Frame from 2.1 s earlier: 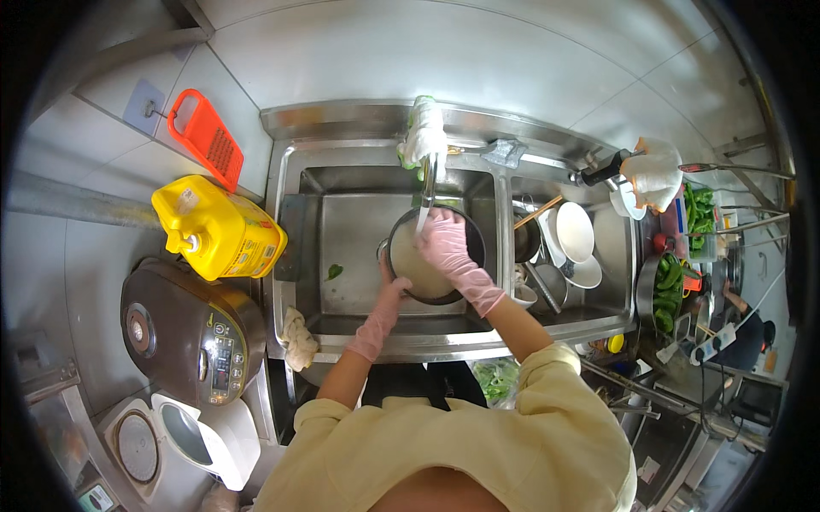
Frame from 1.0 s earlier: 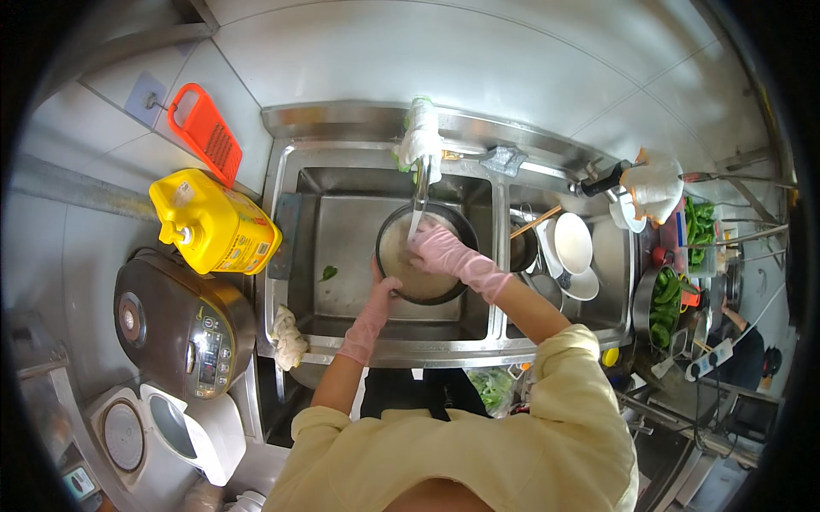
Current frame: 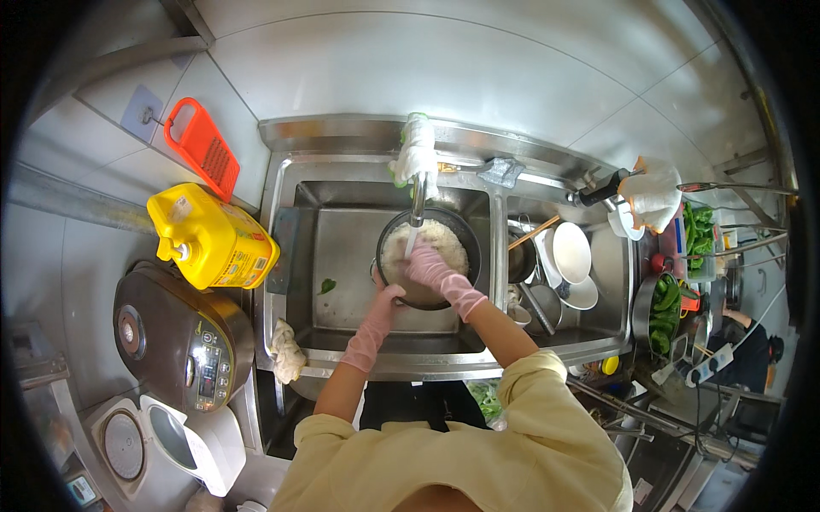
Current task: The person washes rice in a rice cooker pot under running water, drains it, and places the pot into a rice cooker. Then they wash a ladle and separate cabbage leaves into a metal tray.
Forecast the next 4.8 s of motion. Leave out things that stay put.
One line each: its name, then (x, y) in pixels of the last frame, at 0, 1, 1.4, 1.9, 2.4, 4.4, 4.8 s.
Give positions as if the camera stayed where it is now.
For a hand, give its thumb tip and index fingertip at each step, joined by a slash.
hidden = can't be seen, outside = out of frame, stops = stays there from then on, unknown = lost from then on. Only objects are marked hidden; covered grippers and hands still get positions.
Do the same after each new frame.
right hand: (407, 265)/(407, 256) (407, 296)/(400, 288) (423, 271)/(427, 255) (392, 252)/(396, 239) (401, 279)/(398, 270) (413, 285)/(410, 278) (426, 277)/(427, 271)

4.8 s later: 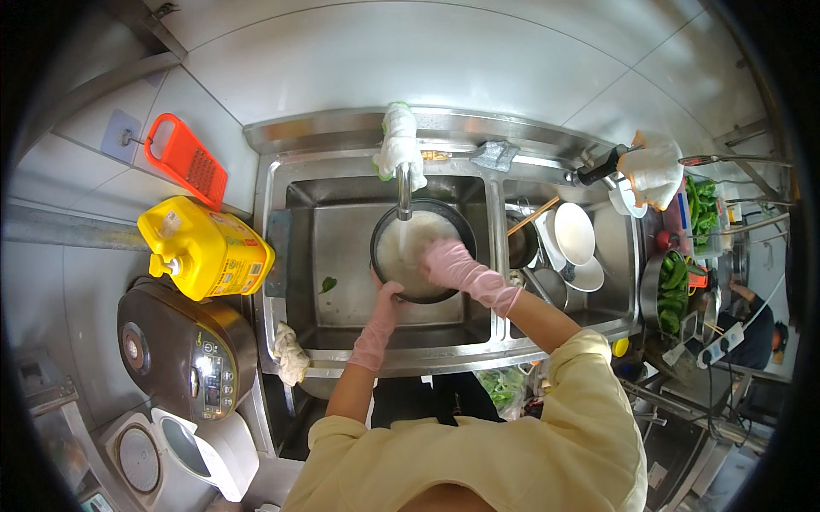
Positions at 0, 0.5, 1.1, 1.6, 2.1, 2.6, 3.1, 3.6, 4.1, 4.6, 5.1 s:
black rice cooker inner pot with rice: (423, 251) (422, 254) (422, 255) (422, 248) (422, 249) (418, 250) (405, 246) (411, 249) (413, 252) (407, 264) (420, 272)
left hand: (399, 284)/(392, 262) (397, 289)/(388, 267) (400, 289)/(384, 269) (399, 285)/(387, 262) (398, 285)/(380, 258) (394, 288)/(377, 265) (385, 284)/(370, 261) (389, 287)/(379, 264) (391, 290)/(386, 269) (388, 301)/(374, 279) (397, 313)/(389, 292)
right hand: (425, 269)/(426, 262) (426, 287)/(414, 274) (398, 260)/(394, 263) (395, 252)/(390, 235) (418, 273)/(413, 262) (407, 273)/(402, 264) (383, 230)/(370, 240) (414, 233)/(402, 245) (527, 229)/(525, 238) (392, 177)/(389, 173) (524, 222)/(528, 209)

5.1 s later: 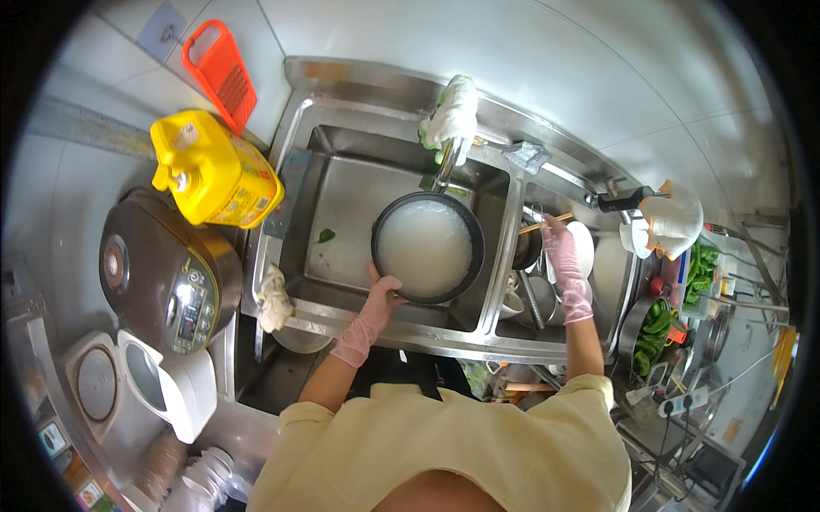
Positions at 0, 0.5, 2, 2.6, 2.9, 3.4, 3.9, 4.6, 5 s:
black rice cooker inner pot with rice: (427, 247) (446, 278) (443, 289) stops
left hand: (395, 282)/(390, 259) (416, 311)/(427, 298) (411, 315)/(427, 308) (411, 312)/(428, 307) (412, 312)/(429, 308) (414, 313)/(430, 309) (413, 310)/(430, 308) (412, 309)/(431, 308) (410, 311)/(425, 304)
right hand: (539, 228)/(545, 216) (492, 251)/(488, 235) (486, 257)/(481, 246) stops

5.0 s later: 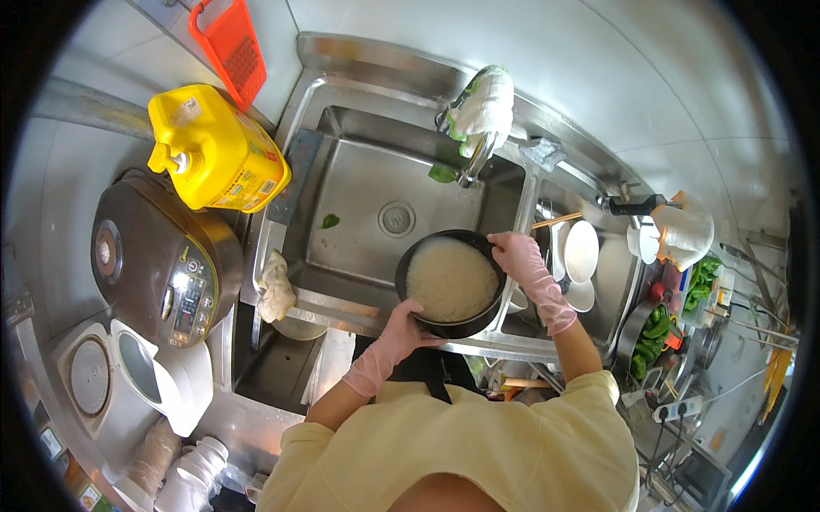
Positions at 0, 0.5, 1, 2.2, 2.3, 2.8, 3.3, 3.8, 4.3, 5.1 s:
black rice cooker inner pot with rice: (451, 282) (425, 235) (454, 225) (450, 248) (441, 251) (402, 224) (437, 200) (444, 233) (446, 219) (443, 216)
left hand: (420, 305)/(433, 298) (396, 272)/(369, 228) (418, 259)/(398, 209) (411, 264)/(421, 261) (403, 267)/(409, 263) (373, 257)/(341, 216) (395, 235)/(400, 215) (416, 267)/(396, 233) (420, 254)/(397, 223) (412, 250)/(395, 215)
right hand: (495, 248)/(491, 240) (448, 140)/(444, 138) (647, 253)/(615, 220) (502, 235)/(499, 221) (494, 238)/(491, 224) (457, 214)/(453, 197) (500, 195)/(497, 171) (435, 240)/(425, 216) (422, 230)/(428, 218) (449, 233)/(437, 222)

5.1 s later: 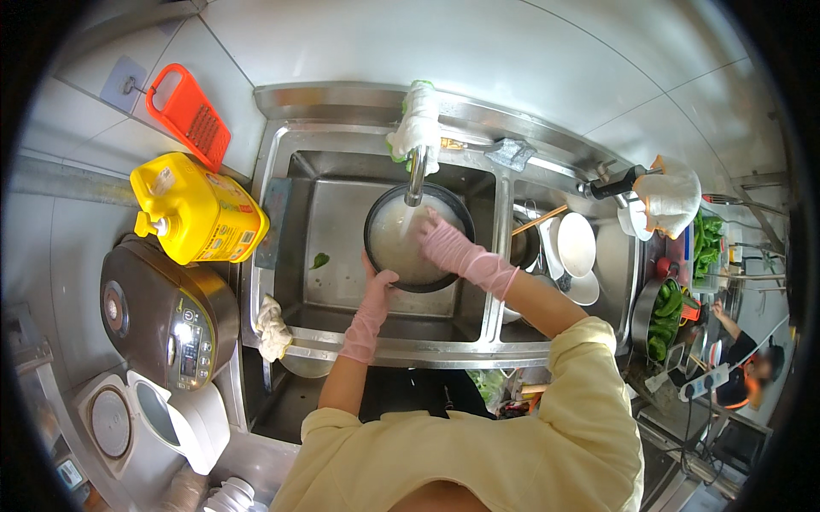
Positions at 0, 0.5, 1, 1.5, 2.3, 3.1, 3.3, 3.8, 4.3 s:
left hand: (393, 275)/(374, 245) (396, 275)/(376, 250) (398, 279)/(384, 254) (394, 272)/(393, 254) (392, 277)/(371, 247) (393, 276)/(382, 252) (394, 274)/(389, 253) (392, 279)/(375, 248) (396, 278)/(374, 248)
right hand: (428, 253)/(416, 244) (411, 252)/(417, 231) (396, 230)/(391, 226) (392, 252)/(385, 239) (406, 239)/(409, 227) (403, 209)/(398, 206) (394, 222)/(394, 210) (419, 254)/(410, 243) (415, 272)/(406, 251)

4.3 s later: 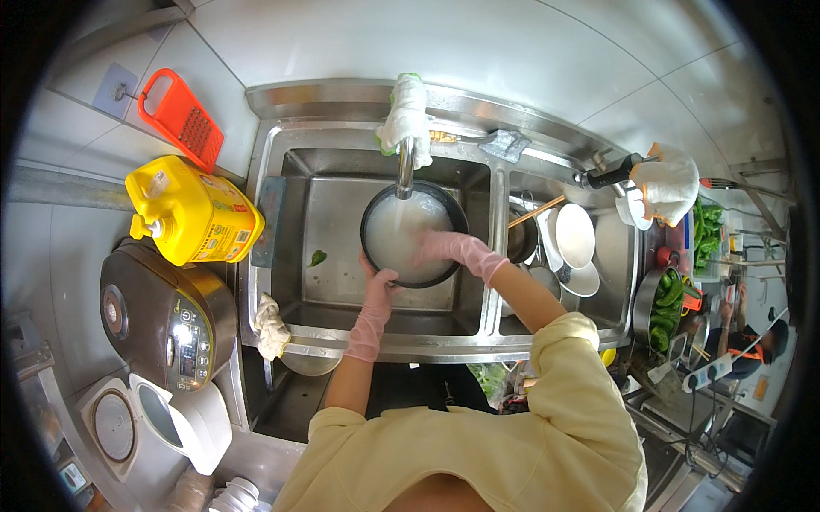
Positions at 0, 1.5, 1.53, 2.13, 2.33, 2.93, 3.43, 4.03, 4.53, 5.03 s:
black rice cooker inner pot with rice: (414, 234) (404, 227) (404, 227) (407, 229) (408, 225) (401, 227) (401, 243) (414, 255) (437, 288) (434, 295)
left hand: (392, 273)/(370, 244) (380, 268)/(371, 244) (380, 267)/(373, 244) (384, 268)/(368, 240) (385, 264)/(379, 240) (379, 267)/(378, 250) (382, 284)/(361, 257) (389, 302)/(379, 271) (413, 332)/(399, 303) (412, 333)/(409, 311)
right hand: (411, 266)/(403, 246) (379, 206)/(365, 214) (379, 201)/(363, 211) (406, 216)/(394, 221) (454, 207)/(433, 206) (503, 213)/(505, 202) (391, 148)/(394, 141) (573, 238)/(569, 230) (486, 275)/(486, 250) (483, 276)/(480, 255)

